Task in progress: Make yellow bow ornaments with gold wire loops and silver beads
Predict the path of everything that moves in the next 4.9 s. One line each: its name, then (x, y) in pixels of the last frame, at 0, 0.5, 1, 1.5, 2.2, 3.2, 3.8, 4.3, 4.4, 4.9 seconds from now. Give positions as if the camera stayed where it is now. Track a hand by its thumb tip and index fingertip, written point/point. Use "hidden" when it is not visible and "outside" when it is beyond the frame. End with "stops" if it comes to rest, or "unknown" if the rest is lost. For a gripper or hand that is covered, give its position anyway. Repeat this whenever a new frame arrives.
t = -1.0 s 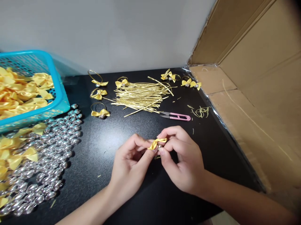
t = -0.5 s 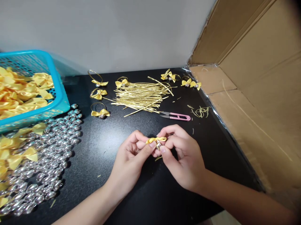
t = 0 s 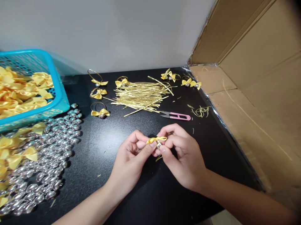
yellow ribbon bow with silver bead: (157, 141) (157, 140) (157, 141) (158, 141) (156, 139) (155, 138) (157, 142) (159, 144) (159, 146) (161, 147)
thin gold cord: (159, 158) (159, 158) (158, 157) (157, 156) (157, 155) (155, 153) (158, 158) (159, 160) (159, 161) (161, 164)
left hand: (156, 143)/(151, 148) (157, 143)/(151, 147) (158, 144)/(152, 148) (163, 146)/(154, 152) (159, 144)/(149, 148) (158, 142)/(148, 147) (160, 146)/(149, 149) (161, 150)/(150, 152) stops
right hand: (161, 148)/(164, 159) (161, 148)/(165, 160) (161, 147)/(162, 158) (161, 145)/(163, 157) (160, 146)/(156, 154) (165, 129)/(166, 128) (157, 140)/(162, 148) (163, 133)/(159, 145) (160, 135)/(158, 144) (159, 140)/(159, 141)

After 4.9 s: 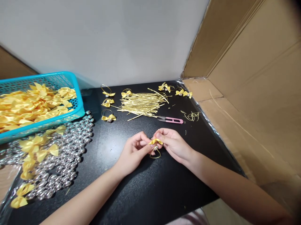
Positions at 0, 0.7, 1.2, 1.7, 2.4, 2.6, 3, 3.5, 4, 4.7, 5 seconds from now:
yellow ribbon bow with silver bead: (157, 142) (156, 141) (158, 143) (158, 141) (156, 139) (156, 139) (156, 139) (154, 139) (151, 136) (148, 133) (148, 134)
thin gold cord: (157, 156) (161, 133) (163, 132) (167, 130) (160, 128) (162, 123) (166, 117) (168, 110) (162, 115) (160, 120) (161, 119)
left hand: (158, 145)/(150, 148) (157, 143)/(149, 145) (157, 144)/(152, 147) (156, 144)/(153, 145) (154, 142)/(151, 144) (154, 141)/(151, 144) (154, 143)/(151, 145) (153, 141)/(149, 144) (150, 138)/(144, 142) (148, 134)/(145, 124) (149, 137)/(148, 133)
right hand: (155, 136)/(156, 139) (169, 116)/(171, 117) (172, 114)/(176, 114) (178, 113)/(180, 112) (168, 105)/(173, 101) (174, 98)/(180, 93) (176, 80)/(181, 81) (182, 74)/(186, 72) (172, 71)/(174, 74) (163, 92)/(166, 93) (165, 87)/(172, 90)

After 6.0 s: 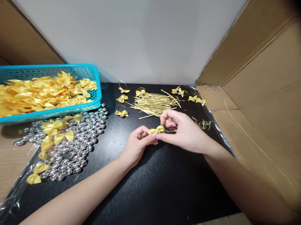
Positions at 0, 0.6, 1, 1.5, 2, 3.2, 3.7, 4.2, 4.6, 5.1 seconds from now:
yellow ribbon bow with silver bead: (157, 131) (155, 129) (153, 131) (155, 131) (156, 131) (158, 136) (168, 155) (168, 154) (170, 153) (169, 151)
thin gold cord: (168, 131) hidden hidden hidden hidden (176, 125) (177, 133) (177, 132) stops
left hand: (157, 135)/(149, 138) (156, 132)/(154, 125) (157, 134)/(153, 131) (155, 132)/(153, 131) (156, 133)/(156, 127) (158, 137)/(159, 138) (171, 157)/(171, 159) (171, 156)/(170, 156) (171, 159)/(172, 154) (169, 154)/(171, 152)
right hand: (158, 137)/(164, 127) (156, 132)/(157, 131) (156, 130)/(156, 131) (158, 137)/(153, 135) (160, 131)/(157, 134) (187, 94)/(187, 100) (185, 89)/(181, 98) (183, 91)/(183, 96) (183, 93)/(186, 95) (182, 95)/(187, 95)

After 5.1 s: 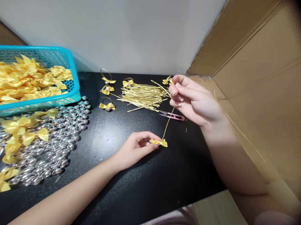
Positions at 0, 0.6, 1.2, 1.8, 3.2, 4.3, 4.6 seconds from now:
left hand: (160, 146)/(162, 144) (158, 145)/(160, 146) (157, 142)/(156, 144) (158, 143)/(160, 140) (159, 138)/(159, 143) (157, 140)/(155, 143) (159, 146)/(156, 143)
right hand: (170, 83)/(175, 82) (174, 85)/(178, 82) (176, 78)/(177, 78) (171, 82)/(172, 81) (171, 82)/(174, 82) stops

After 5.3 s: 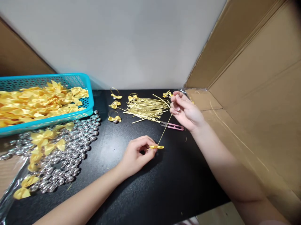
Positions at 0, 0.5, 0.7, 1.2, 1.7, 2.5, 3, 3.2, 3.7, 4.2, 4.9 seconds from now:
yellow ribbon bow with silver bead: (157, 148) (146, 149) (148, 152) (149, 156) (150, 155) (154, 154) (153, 155) (154, 155) (152, 157) (149, 155) (149, 155)
thin gold cord: (165, 129) (148, 128) (148, 131) (146, 134) (147, 135) (147, 135) (147, 135) (147, 135) (146, 135) (147, 138) (147, 138)
left hand: (156, 149)/(156, 152) (137, 153)/(140, 156) (138, 158)/(142, 158) (143, 167)/(145, 163) (141, 164)/(146, 162) (154, 166)/(154, 152) (159, 170)/(154, 155) (157, 167)/(154, 154) (153, 158)/(154, 152) (146, 133)/(148, 123) unknown
right hand: (173, 96)/(176, 94) (150, 103)/(150, 103) (148, 106)/(148, 106) (144, 111)/(142, 113) (146, 111)/(145, 115) (143, 109)/(142, 111) (143, 108)/(142, 112) (143, 112)/(143, 115) (152, 115)/(152, 115) (153, 116)/(153, 118) (162, 115)/(163, 118)

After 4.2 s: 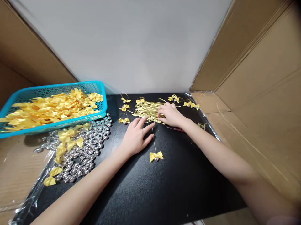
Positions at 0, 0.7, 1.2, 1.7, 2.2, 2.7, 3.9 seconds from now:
gold wire twist tie: hidden hidden (160, 125) (153, 123) (154, 125) (154, 127) hidden
right hand: (159, 118)/(159, 120) (167, 117)/(169, 120) (175, 123)/(176, 127) (161, 127)/(158, 128) (156, 126)/(156, 125) (157, 125)/(160, 125) (141, 150)/(138, 133)

